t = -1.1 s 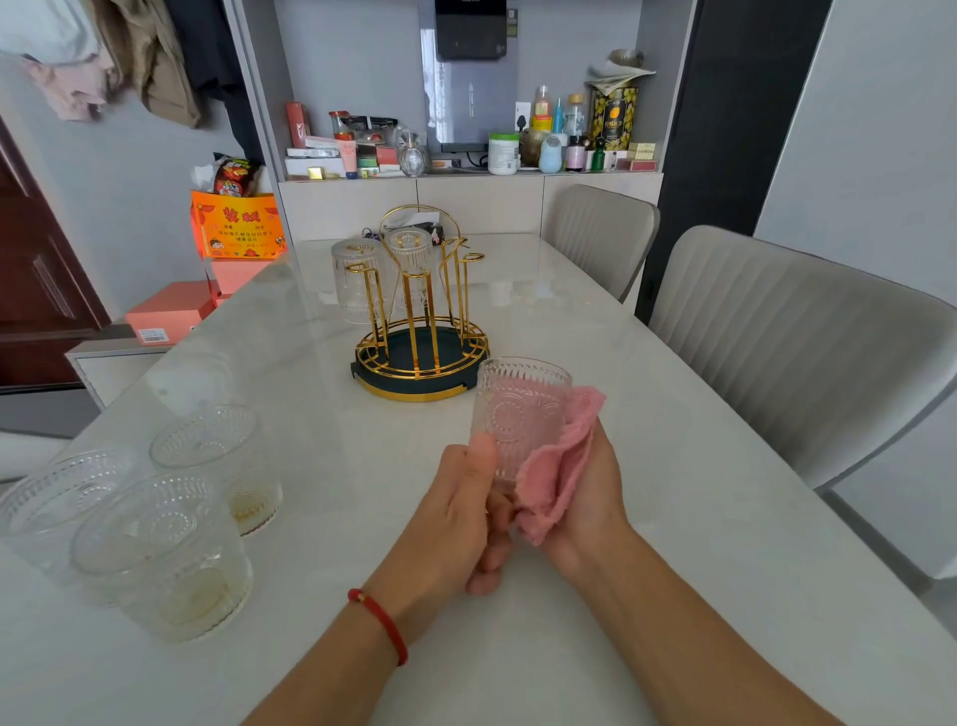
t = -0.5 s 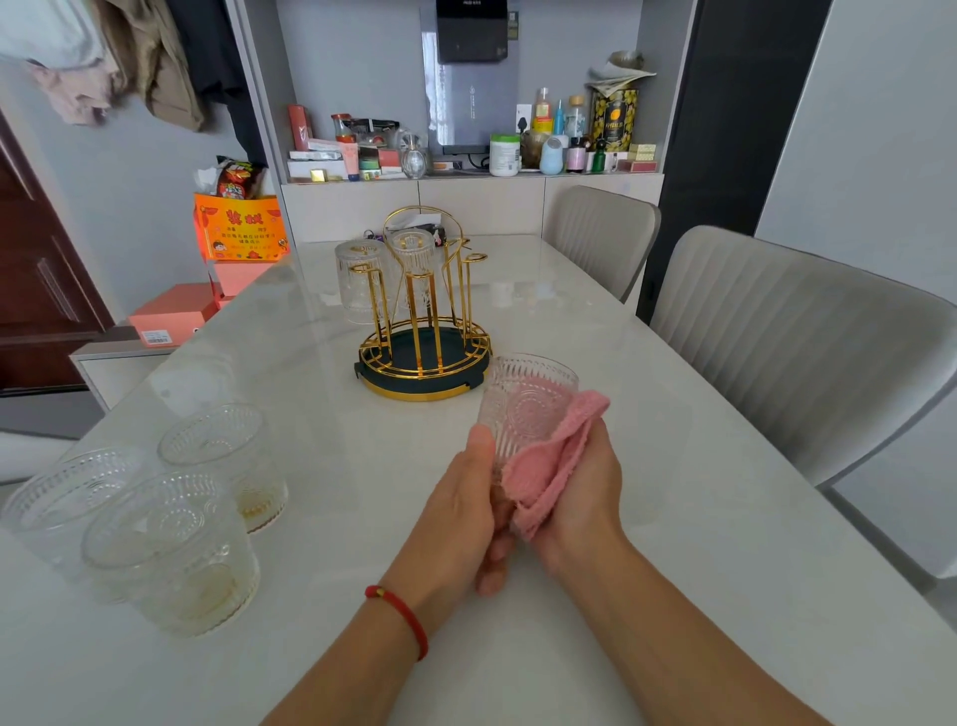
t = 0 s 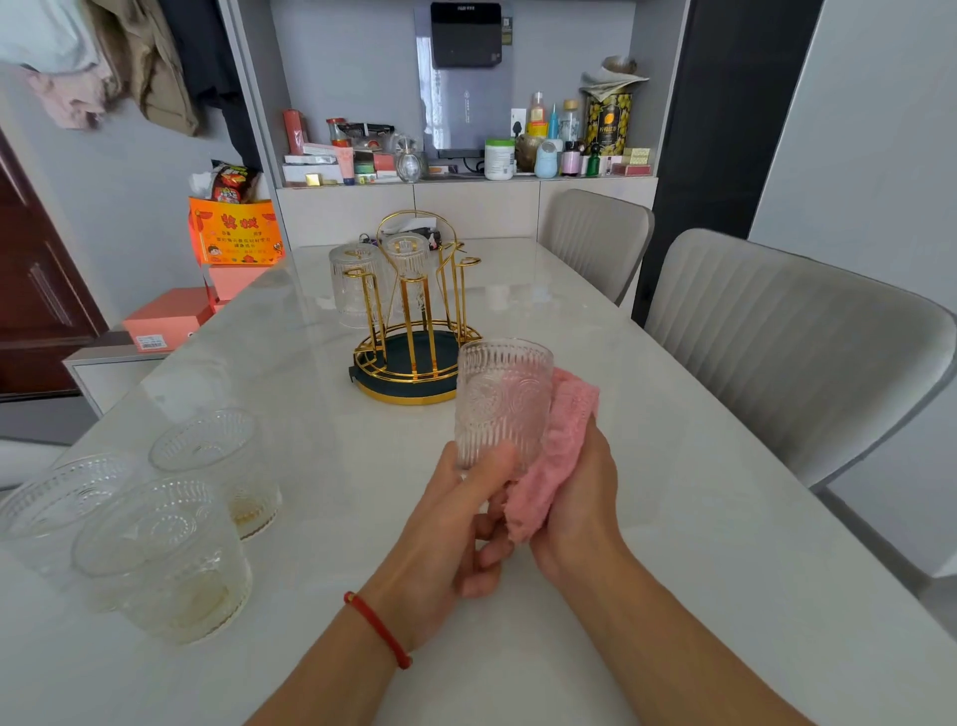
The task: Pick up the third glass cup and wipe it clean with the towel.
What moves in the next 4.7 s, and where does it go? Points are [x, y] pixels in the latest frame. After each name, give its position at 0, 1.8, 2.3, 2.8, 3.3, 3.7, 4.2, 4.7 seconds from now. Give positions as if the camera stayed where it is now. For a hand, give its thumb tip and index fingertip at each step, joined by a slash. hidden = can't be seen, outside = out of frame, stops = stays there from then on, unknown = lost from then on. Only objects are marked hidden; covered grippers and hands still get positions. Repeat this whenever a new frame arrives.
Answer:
clear embossed glass cup: [502, 406] [530, 438] [507, 448] [445, 435] [457, 468] [460, 491] [470, 491] [466, 483]
pink towel: [553, 454] [575, 466] [588, 431] [491, 437] [498, 491] [487, 516] stops
left hand: [515, 449]/[507, 468] [482, 432]/[520, 529] [458, 422]/[510, 494] [395, 402]/[420, 444] [409, 415]/[410, 462] [416, 412]/[427, 456] [419, 420]/[460, 466] [420, 428]/[466, 447]
right hand: [558, 400]/[508, 413] [597, 414]/[541, 410] [570, 403]/[515, 397] [493, 393]/[485, 393] [460, 605]/[451, 523] [506, 448]/[469, 583] [482, 522]/[466, 578] [514, 450]/[476, 570]

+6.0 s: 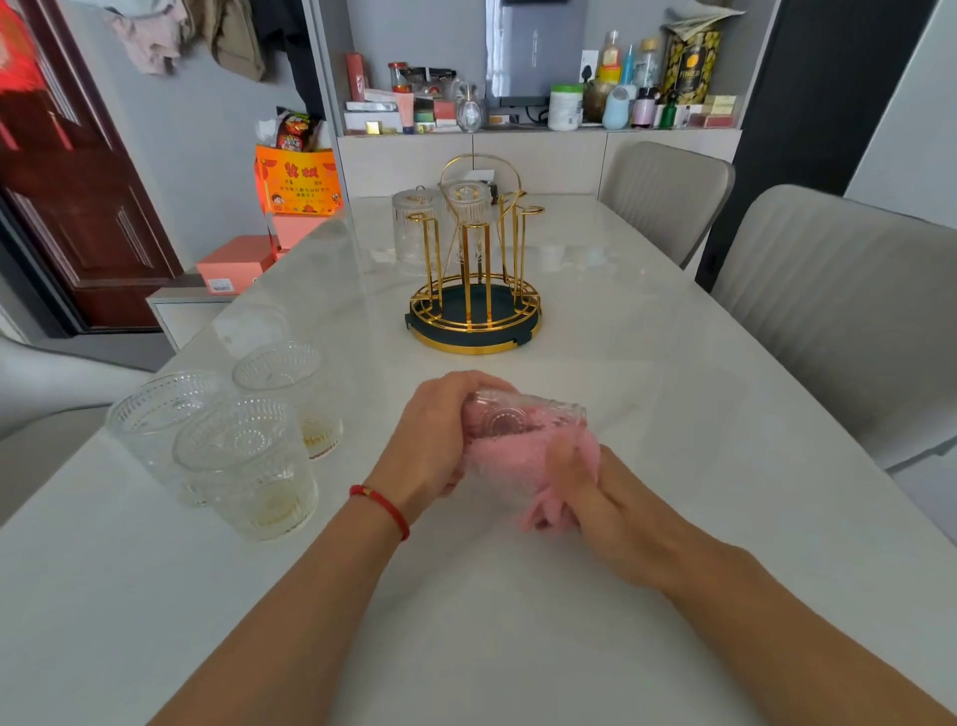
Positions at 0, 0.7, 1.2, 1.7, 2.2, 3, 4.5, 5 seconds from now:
clear embossed glass cup: [522, 439] [513, 434] [517, 434] [521, 435] [520, 437] [522, 437] [489, 413] [520, 415]
pink towel: [538, 467] [533, 467] [527, 464] [539, 460] [537, 458] [548, 463] [555, 419] [555, 467]
left hand: [468, 381]/[514, 401] [458, 363]/[500, 371] [466, 357]/[506, 374] [468, 372]/[511, 397] [477, 376]/[519, 398] [448, 365]/[494, 365] [429, 371]/[457, 383] [470, 362]/[490, 388]
right hand: [562, 418]/[536, 520] [582, 386]/[491, 481] [581, 393]/[495, 493] [567, 410]/[513, 488] [568, 424]/[495, 475] [577, 384]/[494, 438] [535, 403]/[512, 373] [566, 401]/[560, 431]

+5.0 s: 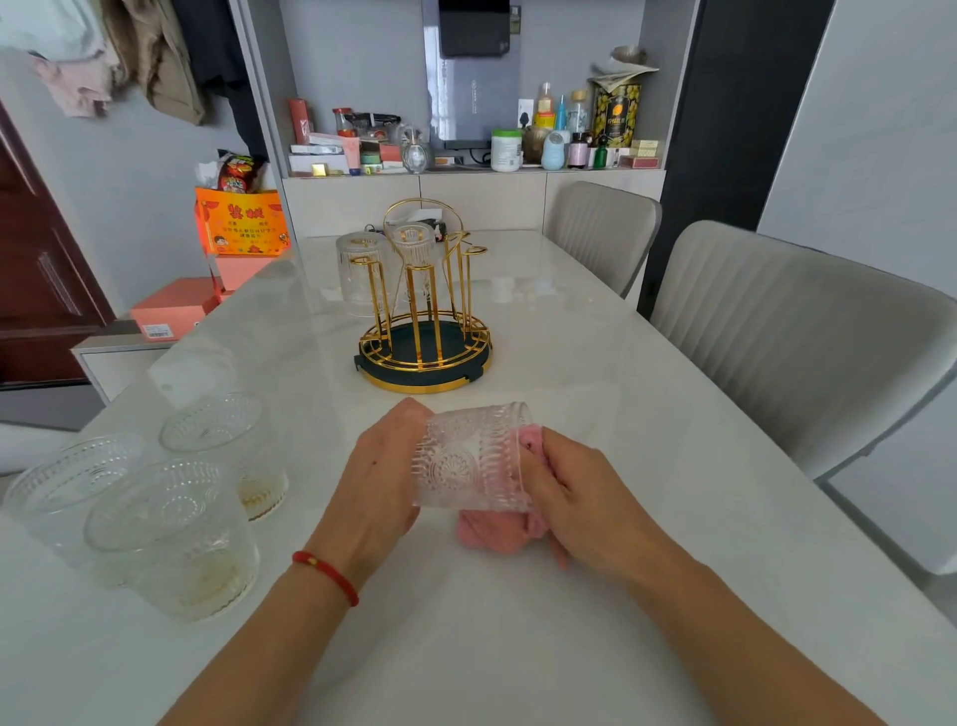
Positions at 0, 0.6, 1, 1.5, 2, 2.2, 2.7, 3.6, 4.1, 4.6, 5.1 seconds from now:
clear embossed glass cup: [471, 458] [475, 459] [484, 449] [481, 456] [481, 469] [480, 472] [477, 471] [471, 497] [433, 430] [443, 439] [440, 443]
pink towel: [508, 509] [526, 489] [541, 491] [550, 465] [554, 452] [547, 465] [540, 505] [551, 454] [552, 440] [504, 436] [490, 435]
left hand: [418, 406]/[439, 432] [437, 409]/[438, 458] [445, 408]/[459, 457] [433, 406]/[462, 478] [436, 411]/[455, 484] [430, 419]/[433, 473] [433, 423]/[438, 476] [453, 441]/[432, 499] [419, 386]/[423, 392] [508, 462]/[464, 386] [499, 454]/[473, 387]
right hand: [516, 441]/[512, 471] [516, 444]/[523, 459] [532, 432]/[554, 459] [530, 429]/[556, 449] [525, 435]/[547, 437] [520, 459]/[550, 461] [519, 459]/[534, 469] [510, 464]/[526, 433] [531, 429]/[534, 412] [468, 454]/[452, 392] [458, 468]/[441, 421]

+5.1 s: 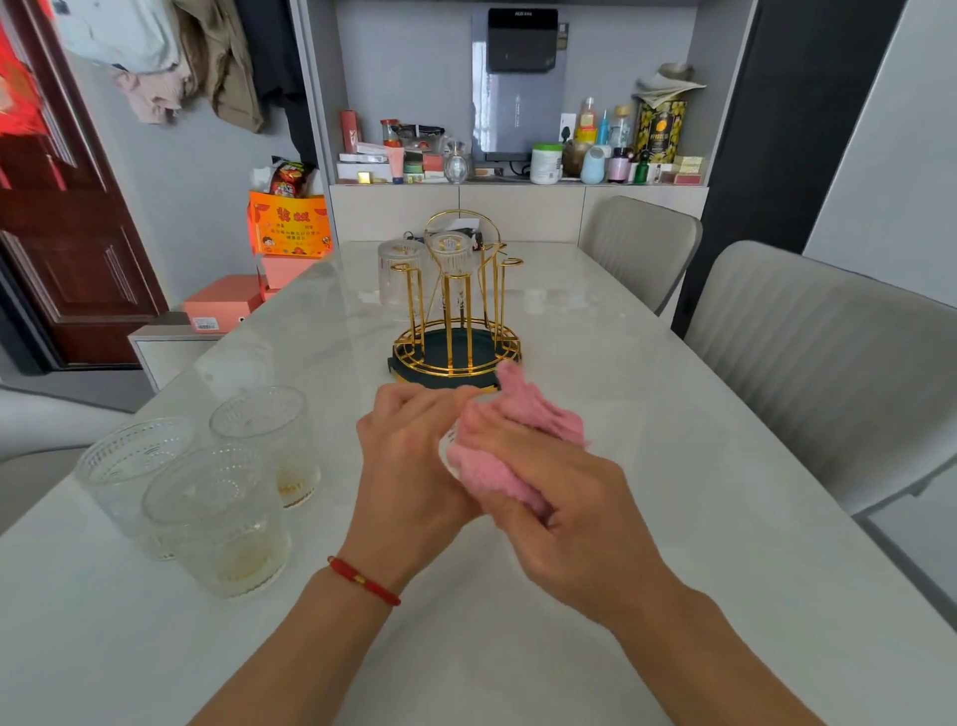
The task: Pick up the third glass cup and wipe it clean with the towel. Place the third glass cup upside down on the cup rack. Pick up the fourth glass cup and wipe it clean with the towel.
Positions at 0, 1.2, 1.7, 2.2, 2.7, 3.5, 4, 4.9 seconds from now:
clear embossed glass cup: [467, 446] [445, 392] [433, 320] [491, 147] [511, 210] [495, 268] stops
pink towel: [516, 442] [597, 454] [568, 430] [566, 410] [565, 411] [549, 424] [470, 465] [529, 429]
clear embossed glass cup: [221, 521] [221, 521] [221, 521] [221, 521] [221, 521] [221, 521] [221, 521] [449, 430]
left hand: [523, 461]/[502, 394] [409, 363]/[481, 401] [397, 263]/[421, 299] [513, 105]/[462, 129] [543, 192]/[496, 192] [414, 262]/[400, 251] [253, 562]/[257, 446] [482, 434]/[448, 331]
right hand: [483, 471]/[469, 424] [605, 414]/[583, 432] [581, 382]/[556, 406] [605, 372]/[561, 374] [597, 373]/[558, 374] [542, 415]/[537, 411] [530, 419]/[484, 421] [554, 374]/[492, 370]

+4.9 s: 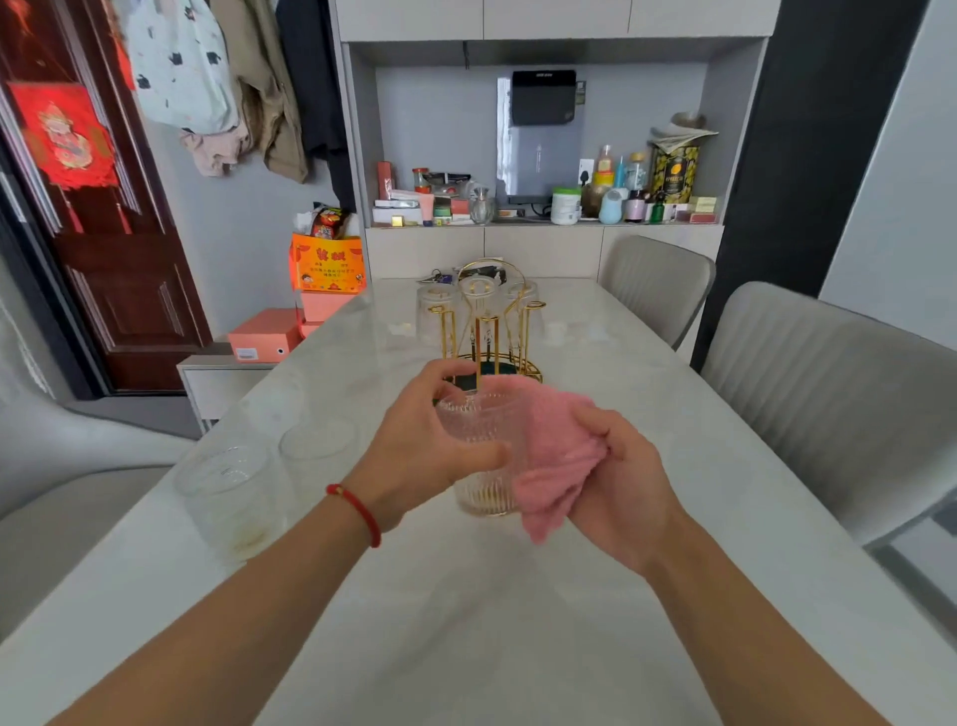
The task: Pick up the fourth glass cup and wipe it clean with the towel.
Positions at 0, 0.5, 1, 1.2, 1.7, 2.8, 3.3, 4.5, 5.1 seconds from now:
pink towel: [555, 454] [571, 471] [608, 494] [608, 493] [604, 496] [590, 458] [602, 472] [597, 480] [601, 485]
clear embossed glass cup: [484, 454] [545, 439] [566, 456] [566, 459] [579, 464] [553, 458] [564, 454] [557, 442] [577, 448]
left hand: [515, 457]/[485, 369] [578, 442]/[546, 401] [587, 480]/[543, 440] [551, 458]/[542, 462] [561, 449]/[546, 479] [567, 495]/[533, 473] [566, 451]/[564, 483] [573, 453]/[573, 517] [550, 442]/[581, 530]
right hand: [576, 406]/[522, 402] [573, 404]/[559, 395] [601, 460]/[578, 446] [608, 469]/[582, 453] [646, 441]/[580, 453] [552, 424]/[576, 410] [594, 408]/[581, 419] [581, 417]/[570, 415] [593, 412]/[567, 429]

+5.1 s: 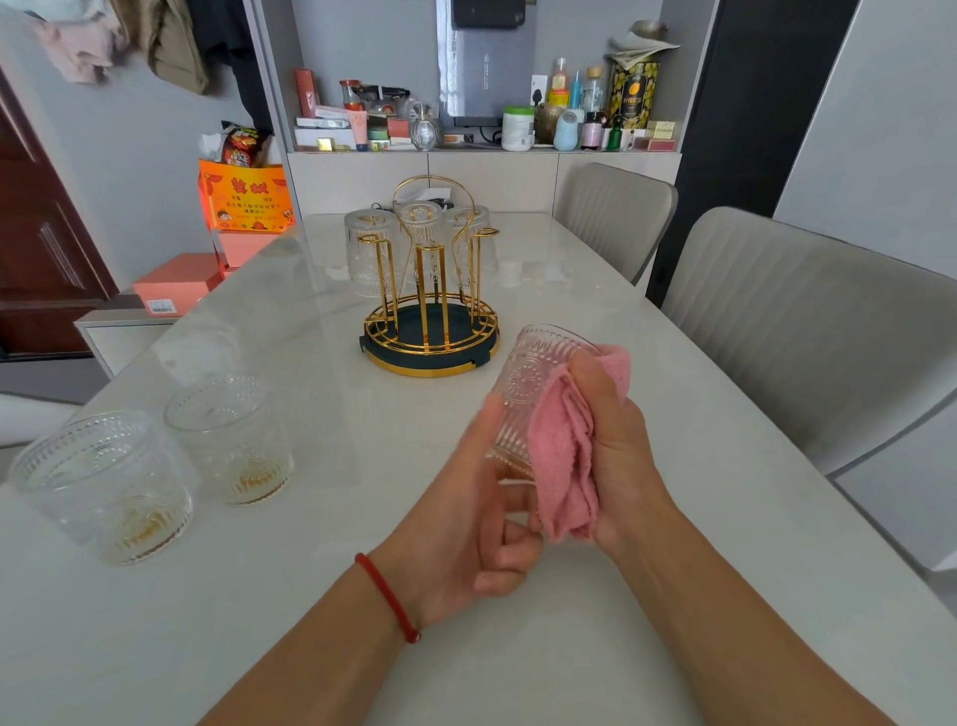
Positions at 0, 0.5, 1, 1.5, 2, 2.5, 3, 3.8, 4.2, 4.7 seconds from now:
pink towel: [568, 442] [562, 456] [549, 462] [539, 462] [568, 443] [610, 417] [481, 446] [479, 467] [459, 486] [464, 492]
clear embossed glass cup: [538, 398] [533, 384] [521, 389] [510, 382] [515, 392] [516, 416] [433, 420] [463, 454] [457, 464] [460, 470]
left hand: [508, 395]/[546, 494] [489, 385]/[539, 487] [474, 389]/[526, 482] [466, 388]/[489, 482] [528, 425]/[489, 440] [493, 434]/[496, 411] [372, 364]/[388, 436] [412, 382]/[427, 429] [412, 388]/[409, 443] [427, 400]/[448, 446]
right hand: [560, 356]/[528, 377] [537, 378]/[503, 400] [528, 393]/[499, 420] [513, 412]/[496, 416] [612, 349]/[538, 364] [661, 336]/[582, 334] [456, 524]/[457, 467] [519, 396]/[477, 503] [483, 447]/[490, 544] [468, 450]/[413, 518]

